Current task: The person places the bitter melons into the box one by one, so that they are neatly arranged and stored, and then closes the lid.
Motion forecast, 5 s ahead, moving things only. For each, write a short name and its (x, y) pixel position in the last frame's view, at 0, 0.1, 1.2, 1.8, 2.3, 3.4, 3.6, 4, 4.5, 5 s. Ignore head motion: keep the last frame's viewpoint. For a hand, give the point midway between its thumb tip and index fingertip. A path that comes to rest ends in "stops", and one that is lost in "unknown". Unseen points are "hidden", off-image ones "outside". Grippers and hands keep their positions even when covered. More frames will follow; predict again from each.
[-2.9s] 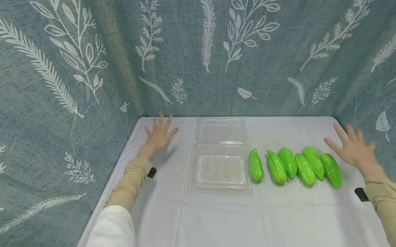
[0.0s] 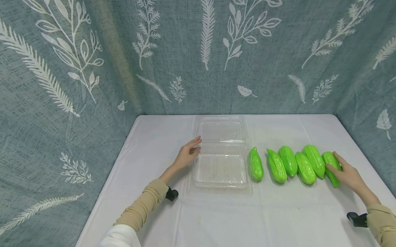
green bitter melon: (332, 169) (332, 169) (336, 163) (336, 159) (330, 154) (304, 149) (300, 149) (290, 148) (277, 146) (260, 149)
right hand: (320, 156) (320, 156) (325, 152) (326, 148) (321, 143) (295, 138) (290, 138) (281, 137) (267, 135) (251, 138)

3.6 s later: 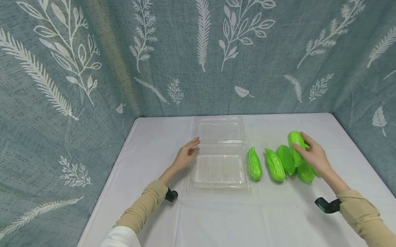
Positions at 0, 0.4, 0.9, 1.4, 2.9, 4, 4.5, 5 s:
green bitter melon: (296, 148) (287, 147) (273, 145) (258, 149) (226, 163) (211, 166) (202, 166) (202, 166)
right hand: (287, 137) (278, 136) (265, 135) (249, 138) (217, 152) (202, 155) (200, 156) (198, 161)

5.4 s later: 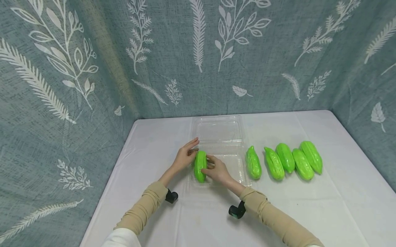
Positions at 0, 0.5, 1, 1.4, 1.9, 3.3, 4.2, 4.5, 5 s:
right hand: (196, 162) (198, 160) (201, 157) (204, 153) (213, 148) (243, 141) (264, 137) (271, 138) (285, 139)

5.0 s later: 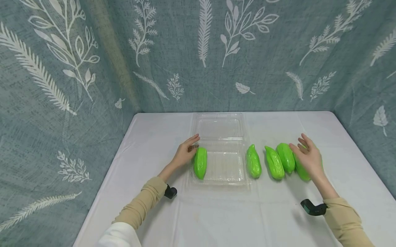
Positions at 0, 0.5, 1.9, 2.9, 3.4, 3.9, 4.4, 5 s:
green bitter melon: (312, 157) (312, 157) (312, 157) (311, 156) (312, 157) (316, 155) (319, 151) (318, 146)
right hand: (287, 138) (299, 138) (305, 147) (304, 150) (305, 151) (310, 149) (313, 146) (311, 141)

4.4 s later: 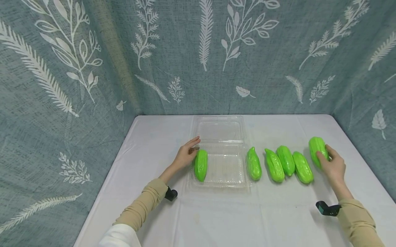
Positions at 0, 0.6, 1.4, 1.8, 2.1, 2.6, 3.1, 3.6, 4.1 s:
green bitter melon: (319, 152) (317, 148) (306, 146) (301, 145) (296, 146) (286, 145) (276, 145) (268, 147) (254, 152)
right hand: (313, 147) (311, 142) (301, 139) (296, 138) (290, 138) (280, 138) (271, 138) (262, 140) (248, 145)

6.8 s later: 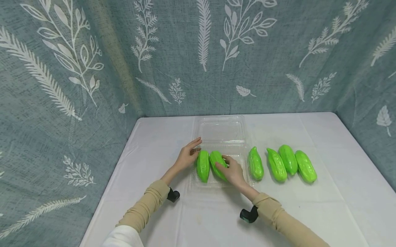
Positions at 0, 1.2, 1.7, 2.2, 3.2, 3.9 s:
right hand: (211, 158) (210, 163) (210, 163) (212, 161) (218, 155) (230, 149)

